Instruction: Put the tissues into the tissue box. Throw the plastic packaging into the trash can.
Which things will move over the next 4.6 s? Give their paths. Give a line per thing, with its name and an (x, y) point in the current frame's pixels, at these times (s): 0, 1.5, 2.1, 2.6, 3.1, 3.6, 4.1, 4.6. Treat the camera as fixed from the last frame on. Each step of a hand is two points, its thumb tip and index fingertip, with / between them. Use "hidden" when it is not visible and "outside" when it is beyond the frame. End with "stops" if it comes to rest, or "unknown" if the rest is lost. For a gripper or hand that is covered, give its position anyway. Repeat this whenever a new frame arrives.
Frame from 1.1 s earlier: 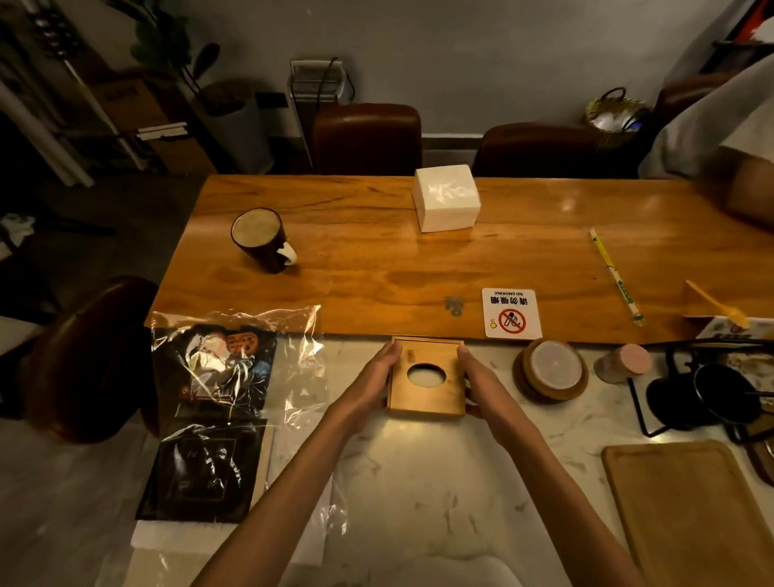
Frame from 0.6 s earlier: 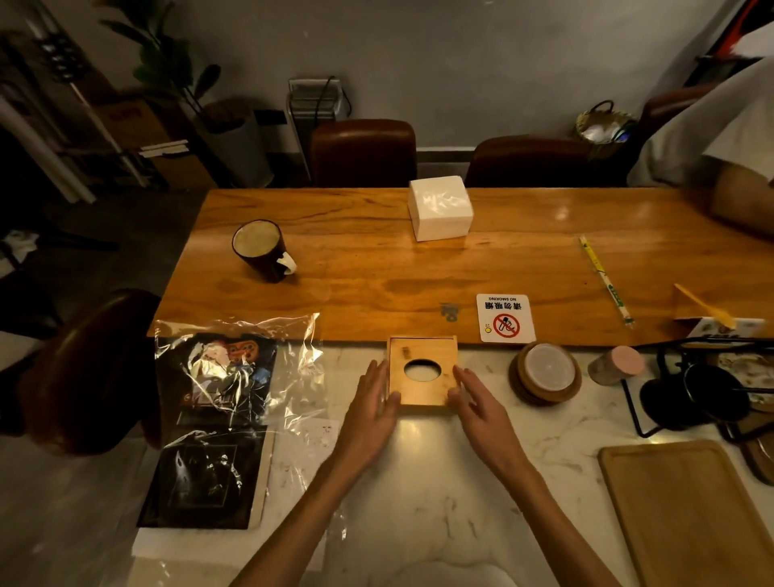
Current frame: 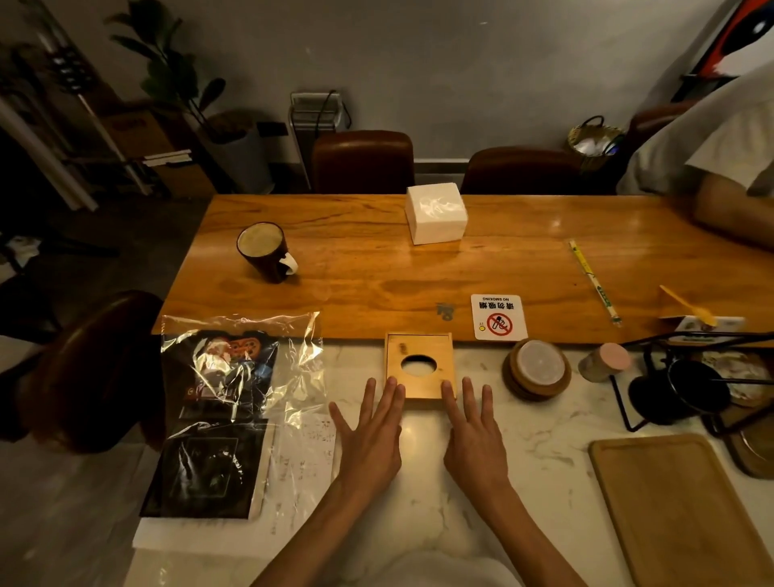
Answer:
wooden tissue box: (418, 368) (403, 382) (403, 382) hidden hidden hidden hidden hidden
clear plastic packaging: (246, 409) (244, 426) (170, 410) outside hidden hidden hidden hidden
left hand: (394, 424)/(399, 380) (173, 431)/(174, 428) (66, 447)/(72, 425) unknown
right hand: (460, 433)/(454, 378) (309, 410)/(332, 394) (262, 400)/(250, 377) outside unknown

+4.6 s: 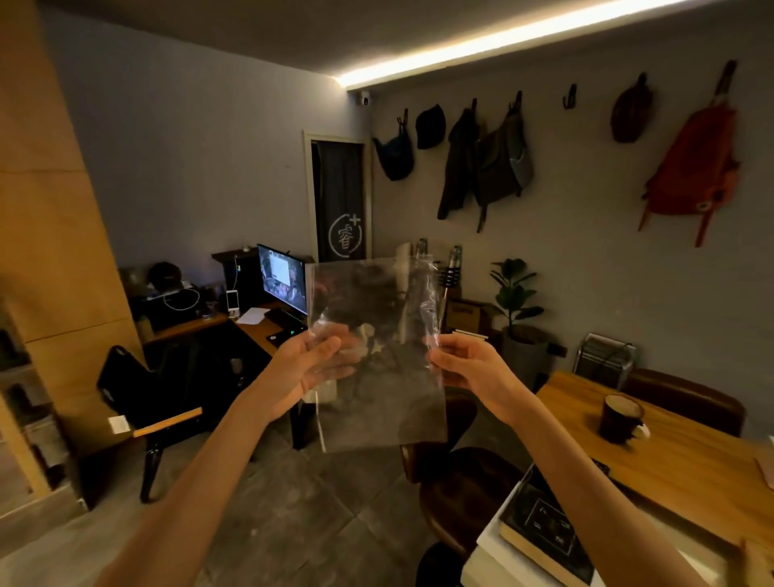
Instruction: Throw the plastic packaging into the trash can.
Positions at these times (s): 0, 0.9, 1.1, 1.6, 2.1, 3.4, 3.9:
clear plastic packaging: (376, 353) (387, 411) (389, 434) (369, 434) (385, 486) outside outside
left hand: (337, 342)/(348, 332) (324, 380)/(344, 391) (330, 417)/(345, 383) (322, 437)/(324, 422) (350, 504)/(353, 490) outside outside
right hand: (432, 355)/(424, 342) (446, 374)/(430, 367) (422, 414)/(418, 395) (406, 392)/(402, 392) (407, 503)/(409, 490) outside outside

